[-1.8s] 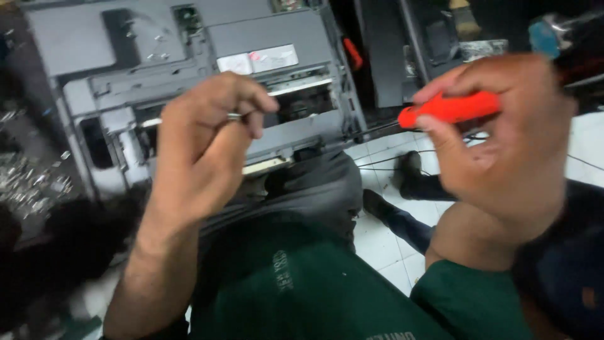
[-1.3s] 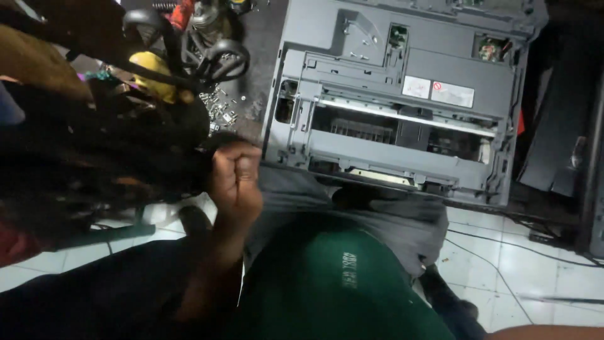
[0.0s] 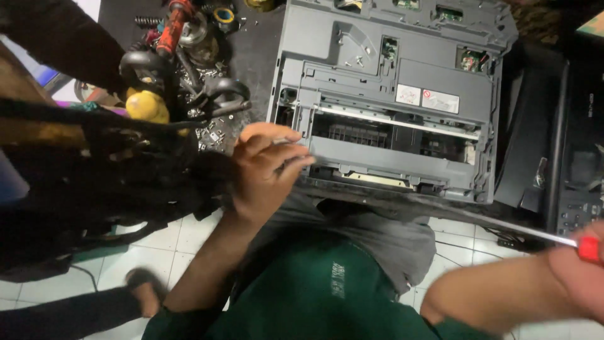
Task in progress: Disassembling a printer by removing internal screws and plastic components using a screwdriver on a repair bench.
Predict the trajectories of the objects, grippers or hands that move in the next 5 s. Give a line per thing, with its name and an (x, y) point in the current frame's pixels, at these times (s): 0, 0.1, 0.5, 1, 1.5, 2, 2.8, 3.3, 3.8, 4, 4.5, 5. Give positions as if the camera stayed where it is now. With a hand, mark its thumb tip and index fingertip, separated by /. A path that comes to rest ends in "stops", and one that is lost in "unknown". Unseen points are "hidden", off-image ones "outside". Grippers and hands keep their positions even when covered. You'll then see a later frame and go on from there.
red-handled screwdriver: hidden (540, 214) (447, 158) (428, 157) (412, 158) (376, 143) (330, 108) (330, 116) (325, 180) (346, 170) (313, 148) (312, 155)
left hand: (313, 154)/(302, 153) (322, 161)/(308, 154) (323, 156)/(310, 155) (327, 156)/(315, 153) (323, 158)/(314, 155) (312, 181)/(311, 159) (308, 162)/(308, 159) (309, 163)/(307, 160) (319, 181)/(322, 145) (335, 211)/(336, 153) (319, 178)/(324, 153) (330, 167)/(306, 151)

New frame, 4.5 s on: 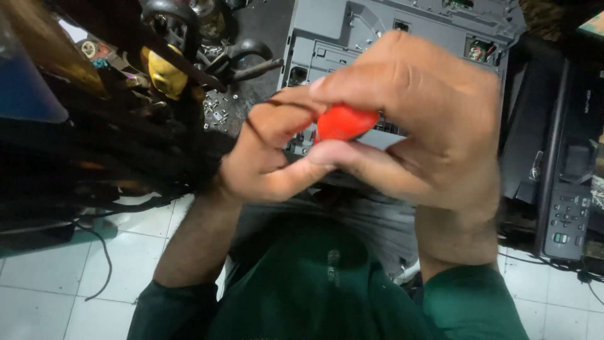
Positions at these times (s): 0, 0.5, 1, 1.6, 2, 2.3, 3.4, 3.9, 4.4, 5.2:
red-handled screwdriver: (338, 125) (336, 132) (344, 139) (365, 108) (365, 112) (354, 131) (348, 120) (343, 117) (484, 246) (462, 241)
gray printer body: (396, 76) (396, 76) (396, 76) (396, 76) (396, 76) (396, 76) (396, 76) (396, 76) (395, 73) (375, 117)
left hand: (340, 157)/(343, 133) (348, 148)/(323, 132) (339, 164)/(335, 128) (356, 143)/(360, 119) (358, 157)/(365, 101) (344, 148)/(370, 126) (344, 138)/(354, 130) (333, 142)/(343, 131) (288, 133)/(264, 87) (264, 103)/(241, 66)
right hand: (313, 138)/(317, 86) (367, 141)/(305, 102) (318, 178)/(357, 111) (319, 146)/(374, 80) (334, 141)/(389, 93) (329, 159)/(375, 122) (301, 121)/(355, 94) (314, 125)/(339, 92) (491, 223)/(513, 183) (457, 206)/(500, 191)

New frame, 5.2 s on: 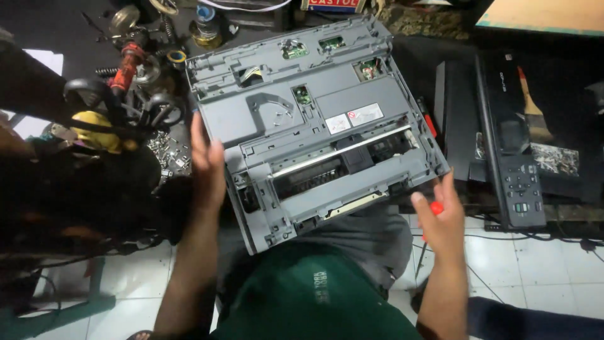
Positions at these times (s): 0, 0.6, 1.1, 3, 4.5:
red-handled screwdriver: (429, 227) (415, 230) (382, 243) (398, 281) (415, 207)
gray printer body: (316, 132) (313, 138) (307, 140) (334, 156) (297, 131)
left hand: (219, 141)/(194, 115) (198, 105)/(186, 92) (183, 119)/(168, 112) (214, 222)/(221, 203) (254, 211)/(257, 196)
right hand: (415, 195)/(451, 173) (398, 190)/(430, 162) (356, 233)/(393, 189) (403, 259)/(410, 249) (414, 149)/(426, 128)

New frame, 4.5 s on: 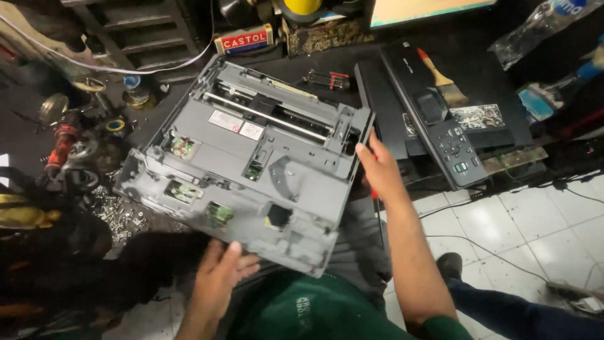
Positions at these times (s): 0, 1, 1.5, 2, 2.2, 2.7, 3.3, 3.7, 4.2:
red-handled screwdriver: (376, 195) (391, 228) (399, 216) (408, 201) (412, 195) (359, 100) (345, 92) (336, 87) (336, 87)
gray printer body: (253, 161) (274, 165) (263, 154) (256, 150) (253, 149) (255, 142) (251, 136) stops
left hand: (236, 245)/(236, 230) (169, 235)/(150, 218) (197, 248)/(171, 213) (180, 243)/(162, 208) (178, 239)/(159, 207) (183, 238)/(166, 206) (172, 232)/(160, 194) (159, 206)/(151, 176) (177, 203)/(155, 165)
right hand: (360, 145)/(366, 123) (370, 239)/(367, 215) (369, 184)/(364, 179) (360, 183)/(357, 182) (394, 180)/(386, 160) (352, 79)/(350, 62) (402, 143)/(405, 132) (381, 137)/(357, 116) (351, 139)/(347, 115)

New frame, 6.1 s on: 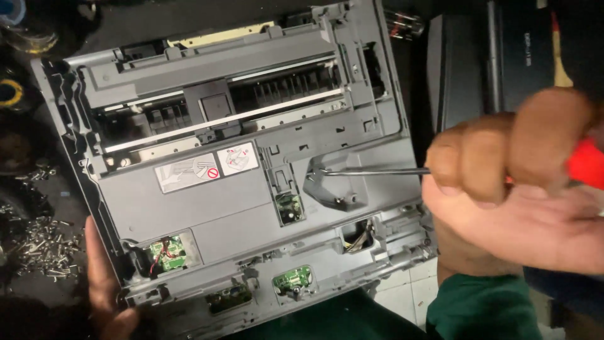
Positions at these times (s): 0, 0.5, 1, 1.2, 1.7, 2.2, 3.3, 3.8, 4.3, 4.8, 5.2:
red-handled screwdriver: (481, 173) (444, 136) (450, 135) (482, 165) (459, 152) hidden (566, 222) (542, 235) (589, 287) outside outside
right hand: outside/(571, 197) (537, 175)/(514, 175) (561, 182)/(522, 147) outside/(558, 175) (587, 165)/(512, 134) unknown

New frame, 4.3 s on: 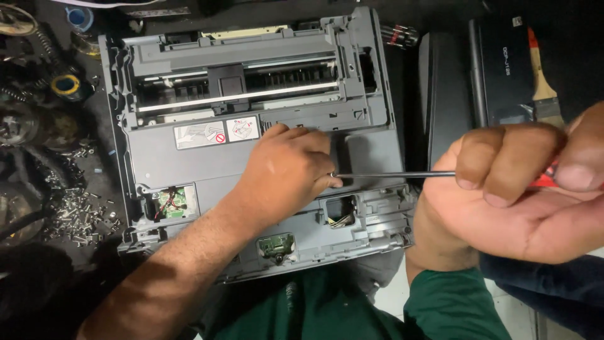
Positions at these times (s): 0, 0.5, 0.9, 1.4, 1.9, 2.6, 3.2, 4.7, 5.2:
red-handled screwdriver: (472, 175) (508, 223) (485, 178) (400, 149) (383, 148) (445, 172) (446, 215) (432, 203) (454, 196)
left hand: (348, 190)/(329, 174) (343, 192)/(334, 179) (330, 216)/(336, 166) (314, 217)/(342, 128) (314, 217)/(341, 131) (319, 216)/(344, 145) (436, 252)/(420, 198) (390, 222)/(434, 170) (381, 214)/(430, 176)
right hand: outside/(560, 191) outside/(511, 247) (590, 215)/(510, 210) (404, 160)/(434, 180) (367, 154)/(395, 179) (462, 187)/(445, 150) (418, 230)/(495, 216) (484, 242)/(501, 201) (458, 248)/(521, 196)

